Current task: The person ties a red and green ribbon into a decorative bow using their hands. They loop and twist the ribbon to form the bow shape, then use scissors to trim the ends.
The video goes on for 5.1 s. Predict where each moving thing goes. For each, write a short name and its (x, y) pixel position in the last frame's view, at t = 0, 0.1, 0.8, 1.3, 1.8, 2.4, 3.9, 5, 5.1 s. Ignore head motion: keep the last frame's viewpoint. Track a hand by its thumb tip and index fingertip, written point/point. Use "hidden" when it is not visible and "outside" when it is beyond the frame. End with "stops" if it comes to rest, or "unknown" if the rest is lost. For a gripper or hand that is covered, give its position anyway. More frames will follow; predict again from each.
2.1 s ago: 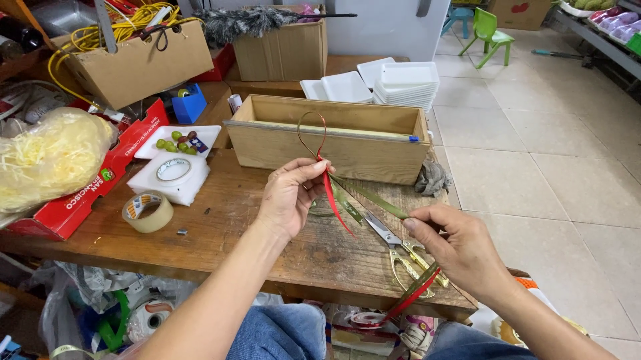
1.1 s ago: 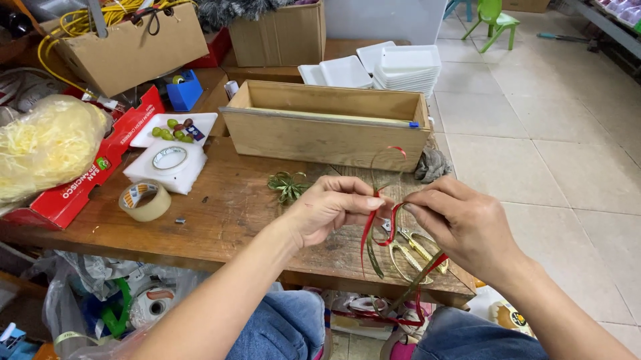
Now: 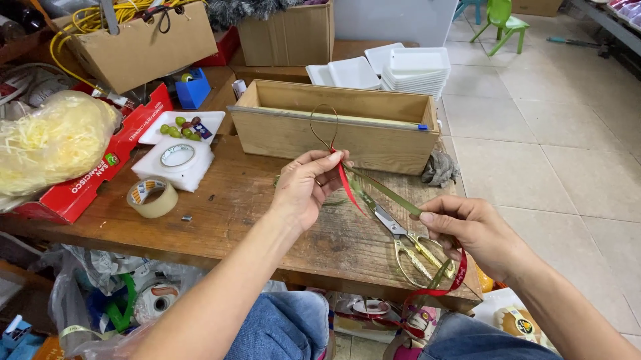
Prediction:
red and green ribbon: (345, 174) (345, 173) (349, 178) (342, 176) (350, 181) (348, 179) (351, 175) (387, 198) (387, 198)
left hand: (339, 155)/(335, 152) (340, 155)/(336, 153) (349, 158)/(345, 158) (340, 155)/(335, 154) (348, 159)/(342, 157) (346, 158)/(341, 156) (347, 154)/(342, 153) (393, 185)/(387, 179) (392, 186)/(386, 180)
right hand: (426, 218)/(418, 220) (421, 220)/(412, 221) (418, 235)/(408, 232) (417, 228)/(407, 219) (413, 238)/(401, 231) (416, 229)/(406, 223) (405, 220)/(400, 213) (393, 207)/(393, 195) (393, 207)/(393, 195)

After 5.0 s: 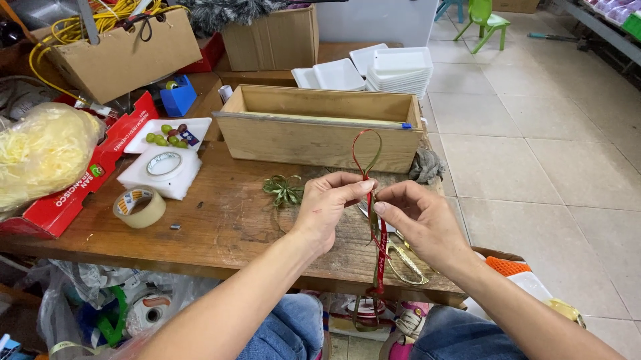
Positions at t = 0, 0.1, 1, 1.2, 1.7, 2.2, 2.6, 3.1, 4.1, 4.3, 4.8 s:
red and green ribbon: (371, 197) (370, 197) (375, 189) (378, 192) (380, 195) (375, 197) (375, 198) (375, 195) (379, 181) (379, 183) (386, 188)
right hand: (376, 206)/(376, 195) (376, 206)/(376, 195) (379, 198)/(374, 200) (380, 198)/(375, 200) (380, 199)/(373, 201) (377, 199)/(372, 199) (375, 197)/(372, 202) (375, 196)/(372, 200) (383, 191)/(383, 192) stops

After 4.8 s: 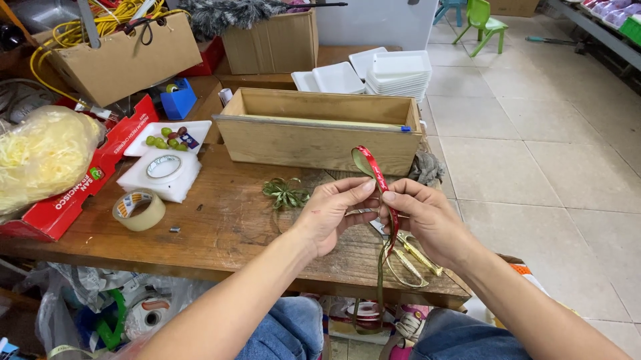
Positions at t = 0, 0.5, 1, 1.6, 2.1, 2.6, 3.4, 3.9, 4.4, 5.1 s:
red and green ribbon: (386, 192) (383, 191) (383, 195) (383, 209) (373, 199) (371, 191) (376, 186) (373, 187) (365, 188) (314, 178)
left hand: (374, 185)/(376, 182) (382, 192)/(381, 183) (390, 202)/(388, 189) (388, 217)/(391, 199) (371, 191)/(366, 186) (372, 188)/(366, 186) (378, 190)/(379, 190) (379, 194)/(379, 194) (372, 192)/(369, 193) (316, 169)/(312, 169)
right hand: (383, 194)/(380, 200) (384, 198)/(382, 203) (385, 201)/(379, 202) (391, 213)/(383, 220) (381, 209)/(380, 195) (379, 201)/(378, 197) (385, 195)/(384, 193) (383, 201)/(378, 197) (379, 210)/(372, 202) (404, 226)/(395, 203)

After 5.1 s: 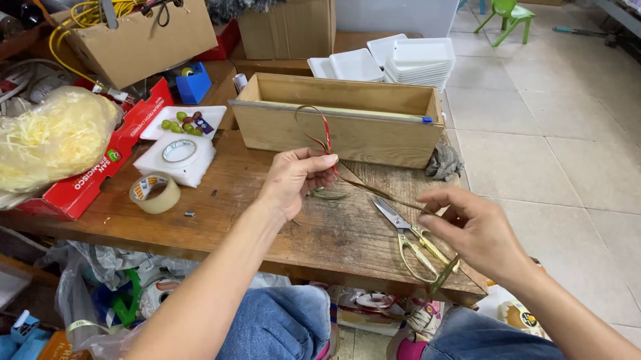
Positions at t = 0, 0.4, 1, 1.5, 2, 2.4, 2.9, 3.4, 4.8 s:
red and green ribbon: (334, 168) (339, 180) (359, 204) (398, 229) (392, 227) (396, 228) (395, 232) (395, 233) (394, 238)
left hand: (335, 158)/(331, 159) (340, 168)/(335, 170) (358, 200)/(354, 200) (394, 233)/(393, 228) (391, 229)/(389, 224) (399, 230)/(396, 224) (395, 240)/(393, 235) (390, 242)/(392, 236) (389, 250)/(389, 242)
right hand: (425, 221)/(417, 197) (408, 241)/(400, 239) (421, 228)/(409, 220) (409, 230)/(402, 221) (411, 228)/(404, 220) (411, 225)/(402, 222) (409, 235)/(400, 229) (410, 242)/(404, 234) (403, 242)/(396, 231)

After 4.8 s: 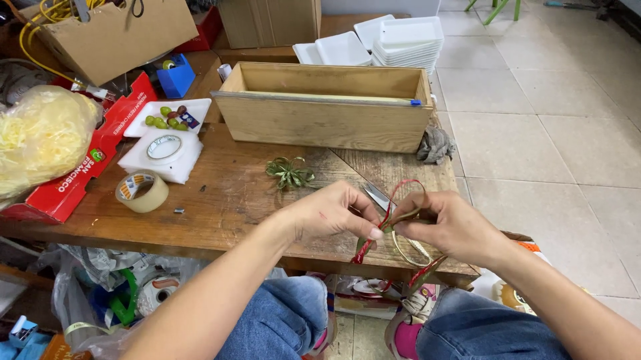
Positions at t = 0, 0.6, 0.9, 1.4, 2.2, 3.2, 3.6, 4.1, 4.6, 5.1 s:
left hand: (379, 237)/(380, 229) (371, 231)/(375, 222) (374, 235)/(376, 225) (379, 221)/(380, 216) (388, 236)/(387, 230) (389, 222)/(391, 209) (386, 221)/(388, 210) (387, 224)/(390, 209) (388, 233)/(393, 215) (392, 231)/(390, 216)
right hand: (393, 228)/(385, 218) (392, 237)/(384, 222) (395, 236)/(389, 223) (402, 241)/(397, 236) (395, 233)/(390, 231) (403, 224)/(395, 223) (404, 221)/(397, 220) (400, 220)/(395, 218) (399, 219)/(398, 214) (401, 214)/(409, 196)

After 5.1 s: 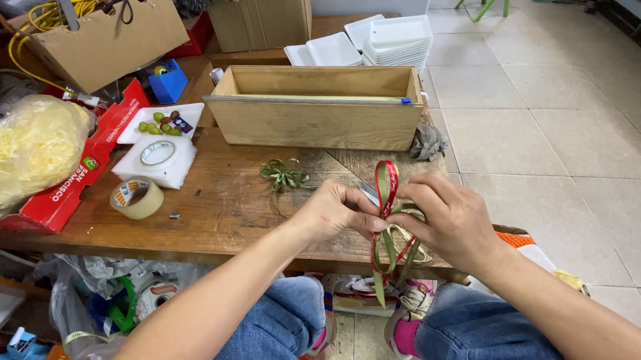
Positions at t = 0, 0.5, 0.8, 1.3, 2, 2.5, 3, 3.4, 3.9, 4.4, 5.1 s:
red and green ribbon: (386, 220) (382, 208) (382, 219) (353, 238) (353, 220) (352, 213) (374, 205) (357, 195) (344, 193) (342, 192) (363, 204)
left hand: (385, 228)/(383, 213) (383, 210)/(379, 201) (389, 234)/(383, 226) (350, 252)/(344, 245) (349, 233)/(354, 226) (350, 230)/(345, 225) (379, 218)/(374, 208) (362, 207)/(358, 198) (347, 204)/(342, 196) (336, 203)/(337, 194) (363, 215)/(362, 206)
right hand: (393, 211)/(400, 193) (394, 207)/(389, 188) (404, 192)/(394, 191) (418, 225)/(416, 235) (408, 194)/(403, 188) (432, 177)/(427, 163) (390, 189)/(393, 180) (405, 186)/(410, 176) (405, 198)/(396, 184) (417, 213)/(412, 203) (408, 192)/(407, 181)

